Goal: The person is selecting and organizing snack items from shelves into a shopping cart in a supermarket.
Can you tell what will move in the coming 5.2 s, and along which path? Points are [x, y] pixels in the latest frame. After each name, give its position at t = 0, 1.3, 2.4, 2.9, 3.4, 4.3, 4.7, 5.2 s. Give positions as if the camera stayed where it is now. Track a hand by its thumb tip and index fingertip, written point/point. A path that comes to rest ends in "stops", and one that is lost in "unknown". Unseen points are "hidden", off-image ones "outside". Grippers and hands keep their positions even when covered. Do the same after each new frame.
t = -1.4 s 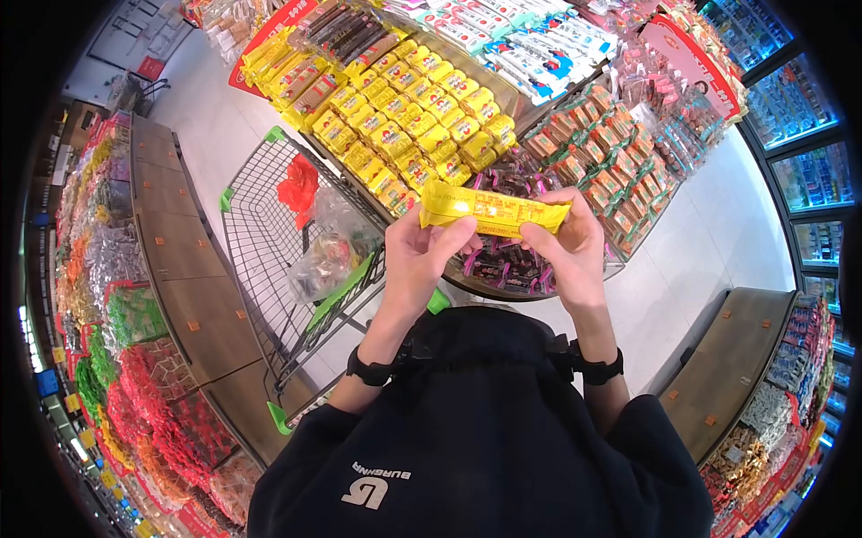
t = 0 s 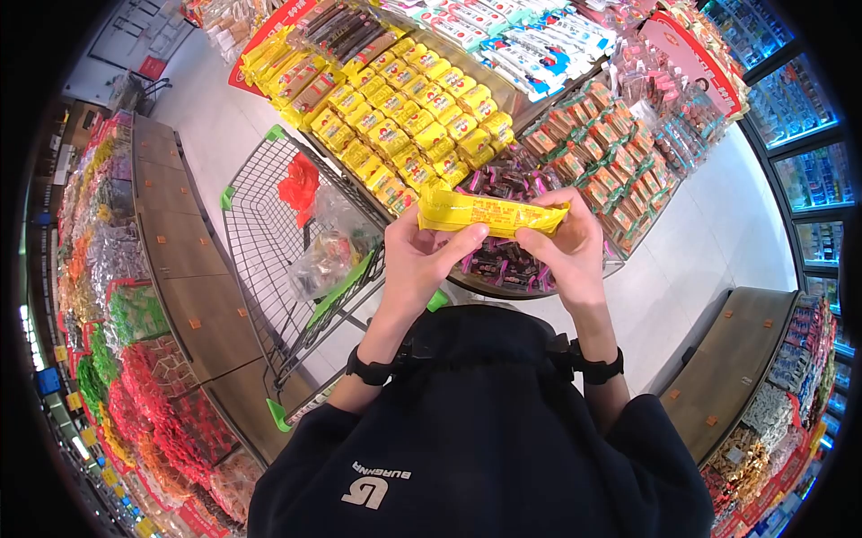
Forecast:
yellow pack of brown round slices: [492, 214] [482, 219] [483, 225] [483, 227] [483, 228] [477, 230] [478, 229] [471, 234]
left hand: [481, 231]/[470, 204] [471, 236]/[462, 208] [473, 244]/[462, 217] [471, 243]/[461, 215] [472, 245]/[462, 217] [466, 246]/[444, 197] [466, 248]/[444, 201] [457, 243]/[442, 210]
right hand: [518, 234]/[532, 205] [509, 239]/[522, 206] [510, 245]/[524, 213] [509, 247]/[523, 213] [509, 249]/[522, 215] [502, 258]/[513, 214] [503, 248]/[521, 195] [495, 259]/[506, 233]

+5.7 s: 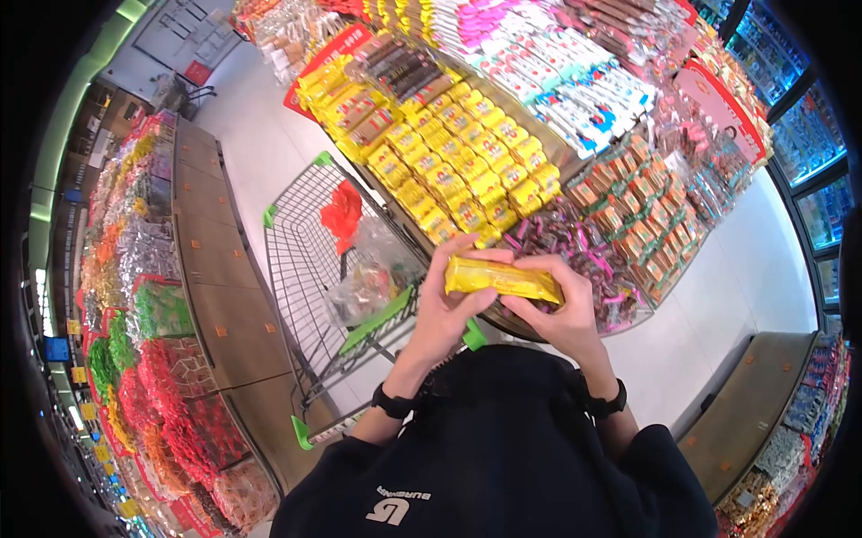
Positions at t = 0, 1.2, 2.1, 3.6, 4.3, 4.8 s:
yellow pack of brown round slices: [504, 280] [376, 192] [343, 199] [343, 140] [321, 145] [314, 145]
wire shopping cart with green trim: [339, 285] [312, 255] [286, 230] [282, 190] [252, 174] [252, 174]
left hand: [495, 293]/[477, 237] [398, 355]/[397, 333] [363, 302]/[362, 286] [335, 247]/[346, 226] [308, 168]/[314, 146] [300, 166]/[309, 147]
right hand: [507, 298]/[520, 265] [385, 184]/[358, 186] [352, 176]/[330, 182] [352, 121]/[333, 135] [327, 132]/[339, 131] [317, 136]/[340, 121]

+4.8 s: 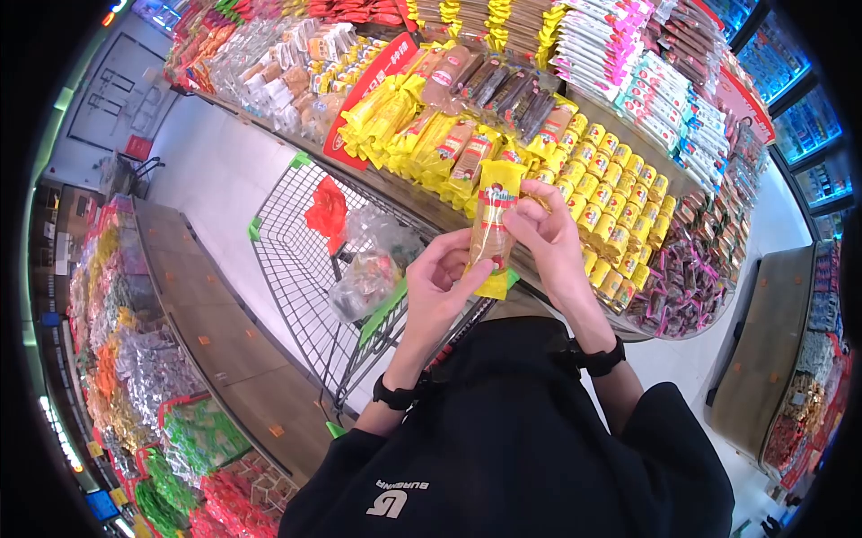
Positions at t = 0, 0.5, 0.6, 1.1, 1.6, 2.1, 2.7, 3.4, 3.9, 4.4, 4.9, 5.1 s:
yellow pack of brown round slices: [494, 229] [495, 225] [497, 229] [483, 221] [468, 228] [460, 238] [454, 226] [472, 226] [456, 237] [442, 201] [458, 179] [472, 175]
left hand: [488, 266]/[478, 230] [474, 251]/[474, 222] [476, 254]/[480, 230] [481, 250]/[493, 242] [475, 258]/[480, 240] [459, 258]/[473, 233] [467, 259]/[455, 231] [468, 257]/[449, 231] [459, 260]/[452, 241] [449, 223]/[438, 202] [462, 200]/[451, 179] [475, 198]/[462, 177]
right hand: [507, 219]/[516, 187] [497, 235]/[494, 187] [495, 235]/[489, 187] [495, 211]/[494, 195] [472, 237]/[477, 202] [468, 259]/[473, 217] [470, 251]/[473, 212] [479, 231]/[480, 212] [469, 243]/[479, 225] [482, 214]/[480, 184] [506, 200]/[504, 180] [513, 199]/[513, 178]

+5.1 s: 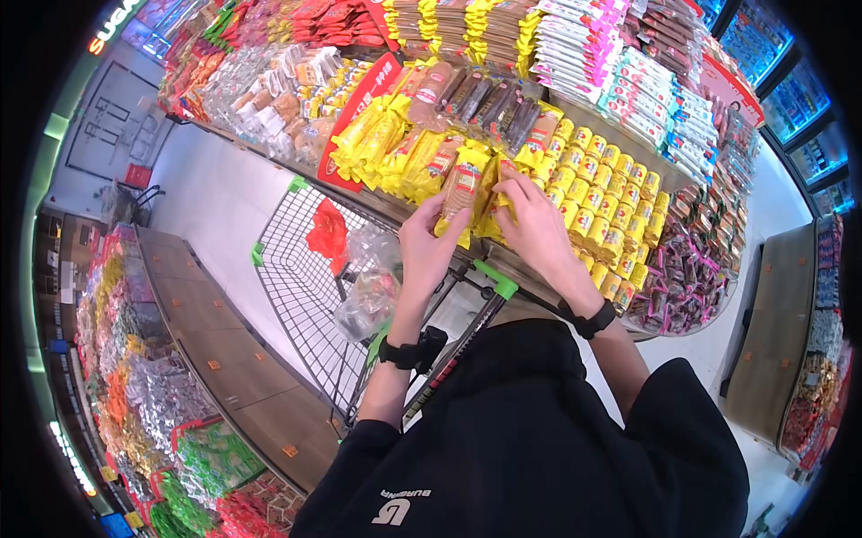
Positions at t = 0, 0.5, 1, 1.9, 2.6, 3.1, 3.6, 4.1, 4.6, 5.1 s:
yellow pack of brown round slices: [462, 191] [472, 185] [480, 177] [477, 176] [475, 177] [474, 178] [473, 179] [430, 216] [435, 220] [464, 240]
left hand: [466, 214]/[452, 193] [476, 205]/[460, 184] [474, 197]/[471, 182] [475, 189]/[477, 161] [472, 196]/[474, 167] [450, 209]/[444, 194] [462, 218]/[458, 225] [384, 227]/[404, 216] [390, 233]/[411, 221] [454, 245]/[462, 237]
right hand: [504, 211]/[503, 191] [497, 211]/[502, 190] [491, 217]/[496, 193] [486, 221]/[489, 188] [486, 220]/[493, 181] [489, 227]/[495, 187] [488, 222]/[491, 208] [496, 218]/[510, 208] [496, 217]/[509, 207] [471, 244]/[471, 208]

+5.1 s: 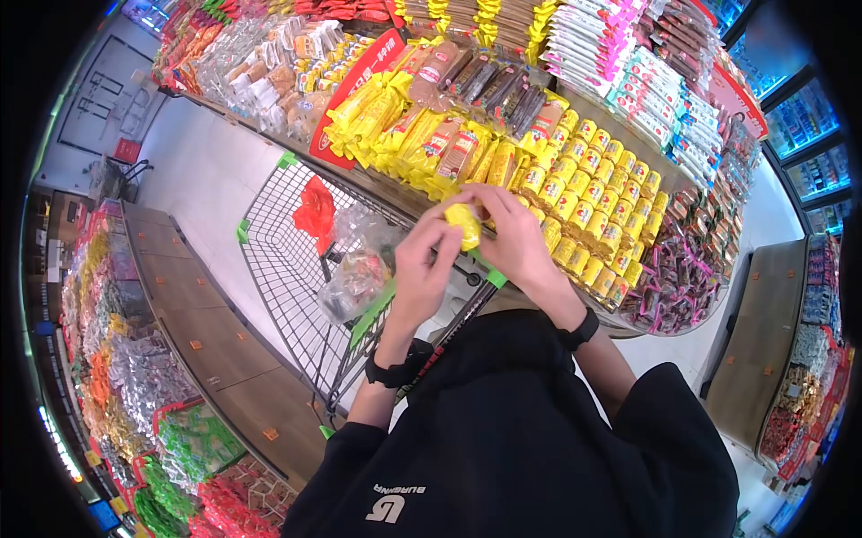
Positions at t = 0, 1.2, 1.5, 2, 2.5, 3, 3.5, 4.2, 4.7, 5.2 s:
yellow pack of brown round slices: [462, 225] [490, 211] [440, 224] [473, 171] [477, 165] [493, 169] [496, 169] [473, 162] stops
left hand: [452, 229]/[461, 221] [436, 226]/[429, 198] [449, 232]/[439, 199] [471, 191]/[462, 173] [467, 187]/[459, 179] [468, 219]/[469, 183] [471, 218]/[474, 183] [458, 209]/[460, 173] [439, 203]/[437, 168] [432, 187]/[438, 165]
right hand: [469, 229]/[471, 192] [472, 231]/[475, 183] [466, 246]/[453, 206] [477, 218]/[479, 174] [482, 212]/[505, 188] [479, 212]/[474, 193] [484, 213]/[477, 194] [465, 200]/[472, 158] [471, 221]/[479, 160] [470, 211]/[475, 158]

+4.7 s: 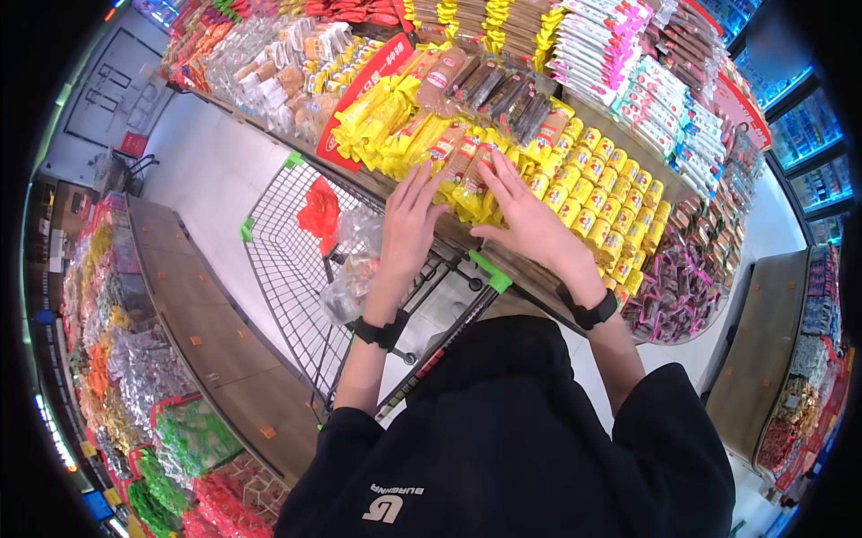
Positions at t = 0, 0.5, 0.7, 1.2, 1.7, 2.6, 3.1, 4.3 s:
yellow snack pack with red label: [443, 147] [443, 147] [438, 151] [425, 150] [381, 150] [440, 200] [463, 187] [433, 211]
left hand: [444, 208]/[443, 173] [437, 192]/[443, 170] [422, 187]/[426, 165] [405, 160]/[403, 154] [339, 154]/[335, 152] [427, 199]/[433, 184] [442, 206]/[439, 190] [439, 245]/[425, 209]
right hand: [474, 226]/[484, 166] [474, 216]/[480, 164] [472, 219]/[480, 164] [475, 220]/[480, 163] [473, 220]/[479, 164] [440, 222]/[453, 187] [447, 218]/[450, 207] [444, 233]/[445, 197]

